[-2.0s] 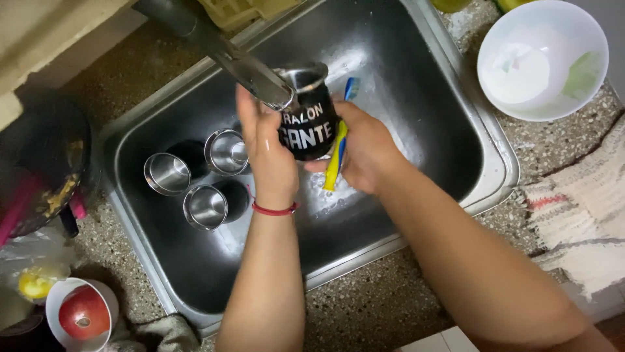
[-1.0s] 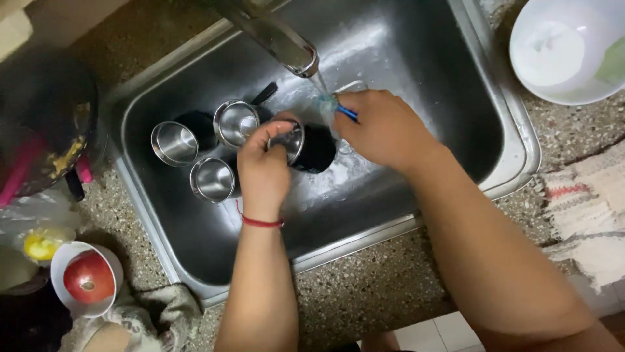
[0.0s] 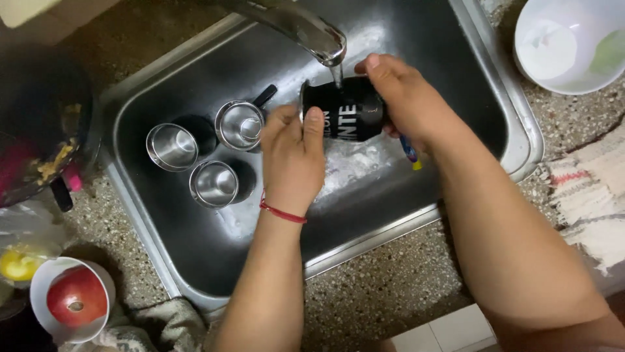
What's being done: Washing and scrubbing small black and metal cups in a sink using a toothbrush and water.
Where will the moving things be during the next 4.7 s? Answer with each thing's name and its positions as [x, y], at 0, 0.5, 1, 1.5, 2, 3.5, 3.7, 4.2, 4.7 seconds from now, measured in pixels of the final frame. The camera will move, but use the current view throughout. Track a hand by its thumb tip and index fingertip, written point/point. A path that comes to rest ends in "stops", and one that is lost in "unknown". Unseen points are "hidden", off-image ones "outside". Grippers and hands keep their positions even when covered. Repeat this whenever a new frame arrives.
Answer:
black metal cup with white lettering: [343, 110] [295, 131] [260, 118] [273, 112] [285, 115] [285, 117] [281, 121] [280, 122] [290, 122]
blue and yellow toothbrush: [406, 145] [364, 82] [323, 112] [319, 98] [301, 138] [314, 123] [318, 126] [320, 121] [311, 136]
left hand: [314, 113]/[317, 116] [286, 151]/[290, 136] [261, 143]/[266, 122] [285, 162]/[279, 123] [295, 165]/[290, 133] [269, 146]/[263, 148] [259, 136]/[256, 142] [252, 130]/[251, 143] [266, 134]/[270, 136]
right hand: [370, 56]/[354, 77] [366, 93]/[374, 106] [325, 118]/[326, 126] [328, 101]/[324, 130] [298, 139]/[318, 170] [319, 127]/[321, 137] [323, 127]/[334, 140] [320, 121]/[331, 139] [321, 132]/[333, 141]

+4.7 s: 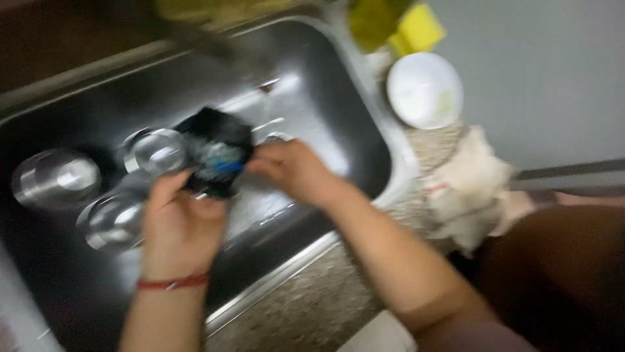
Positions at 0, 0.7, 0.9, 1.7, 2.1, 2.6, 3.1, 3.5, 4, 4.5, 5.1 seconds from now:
black metal cup with white lettering: [217, 153] [214, 155] [216, 155] [217, 149] [213, 147] [210, 141] [211, 141] [208, 139] [199, 128] stops
blue and yellow toothbrush: [237, 167] [235, 171] [235, 170] [245, 174] [246, 166] [257, 137] [241, 167] [237, 171] [247, 143] [237, 158] [238, 158]
left hand: [189, 164]/[194, 167] [188, 174]/[189, 153] [189, 173]/[193, 157] [191, 169]/[192, 172] [187, 166]/[183, 181] [188, 156]/[181, 173] [194, 160]/[190, 171] [204, 161]/[201, 156] [213, 171]/[201, 145] [212, 179]/[204, 157] [211, 177]/[206, 160]
right hand: [248, 163]/[259, 172] [243, 173]/[261, 182] [245, 171]/[256, 178] [252, 172]/[257, 179] [256, 166]/[257, 173] [263, 138]/[268, 156] [242, 163]/[260, 180] [239, 169]/[256, 185] [249, 144]/[258, 168] [238, 155]/[251, 180] [242, 160]/[248, 185]

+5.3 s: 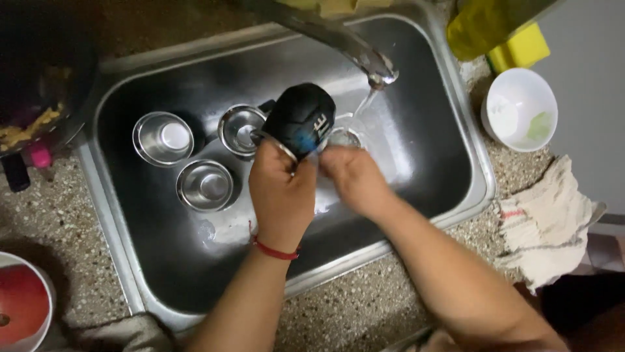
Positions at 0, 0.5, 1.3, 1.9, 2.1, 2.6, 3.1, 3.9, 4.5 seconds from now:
black metal cup with white lettering: [299, 121] [298, 118] [300, 125] [305, 123] [308, 125] [307, 122] [302, 122] [309, 110] [307, 117]
blue and yellow toothbrush: [316, 149] [338, 124] [336, 131] [319, 161] [321, 160] [341, 132] [329, 138] [341, 124] [335, 127]
left hand: [295, 165]/[297, 143] [300, 165]/[300, 146] [294, 159]/[285, 155] [276, 135]/[275, 144] [277, 138]/[277, 140] [281, 130]/[281, 134] [281, 141]/[279, 145] [309, 142]/[302, 137] [326, 146]/[316, 140]
right hand: [323, 154]/[320, 176] [344, 128]/[337, 156] [345, 131]/[338, 158] [323, 155]/[335, 176] [322, 157]/[335, 176] [349, 132]/[349, 157] [332, 144]/[330, 161] [347, 123]/[345, 157] [340, 130]/[336, 155]

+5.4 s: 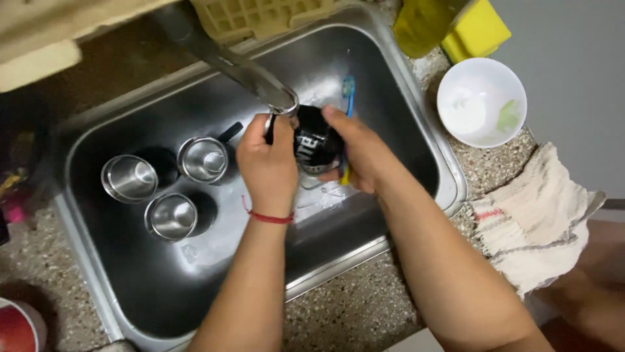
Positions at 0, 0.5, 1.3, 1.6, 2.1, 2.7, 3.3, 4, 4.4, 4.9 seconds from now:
black metal cup with white lettering: [311, 140] [301, 155] [296, 150] [299, 147] [300, 142] [307, 130] [307, 139] [298, 142] [299, 136] [296, 131]
blue and yellow toothbrush: [349, 129] [332, 145] [337, 138] [337, 136] [337, 132] [339, 132] [334, 140] [329, 141] [327, 145] [327, 140]
left hand: [281, 118]/[290, 127] [286, 125]/[282, 126] [316, 132]/[250, 101] [328, 144]/[277, 107] [324, 151]/[284, 111] [329, 137]/[288, 94] [287, 114]/[287, 91] [262, 111]/[271, 102] [269, 110]/[276, 99] [316, 137]/[271, 96]
right hand: [322, 105]/[320, 121] [306, 126]/[305, 142] [322, 119]/[308, 121] [326, 111]/[313, 115] [326, 110]/[310, 113] [327, 103]/[311, 114] [327, 105]/[303, 130] [317, 114]/[299, 136] [315, 111]/[300, 122] [327, 112]/[307, 123]

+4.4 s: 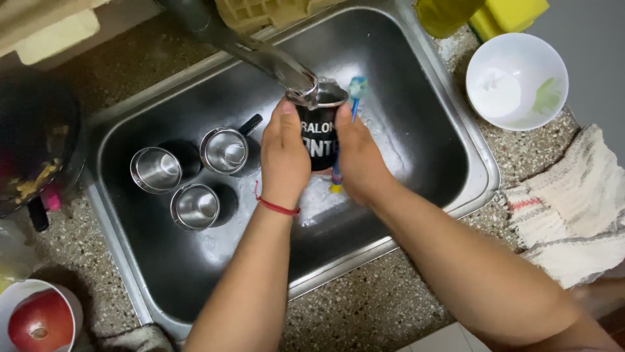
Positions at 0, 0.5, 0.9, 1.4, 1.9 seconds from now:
black metal cup with white lettering: [318, 125] [314, 120] [326, 113] [317, 125] [311, 138]
blue and yellow toothbrush: [347, 134] [346, 129] [358, 122] [354, 126] [340, 126]
left hand: [288, 99]/[295, 89] [336, 126]/[290, 85] [346, 140]/[308, 86] [283, 112]/[292, 97] [316, 116]/[299, 109]
right hand: [334, 98]/[319, 112] [347, 99]/[326, 113] [356, 79]/[326, 95] [345, 92]/[326, 109] [318, 122]/[309, 117]

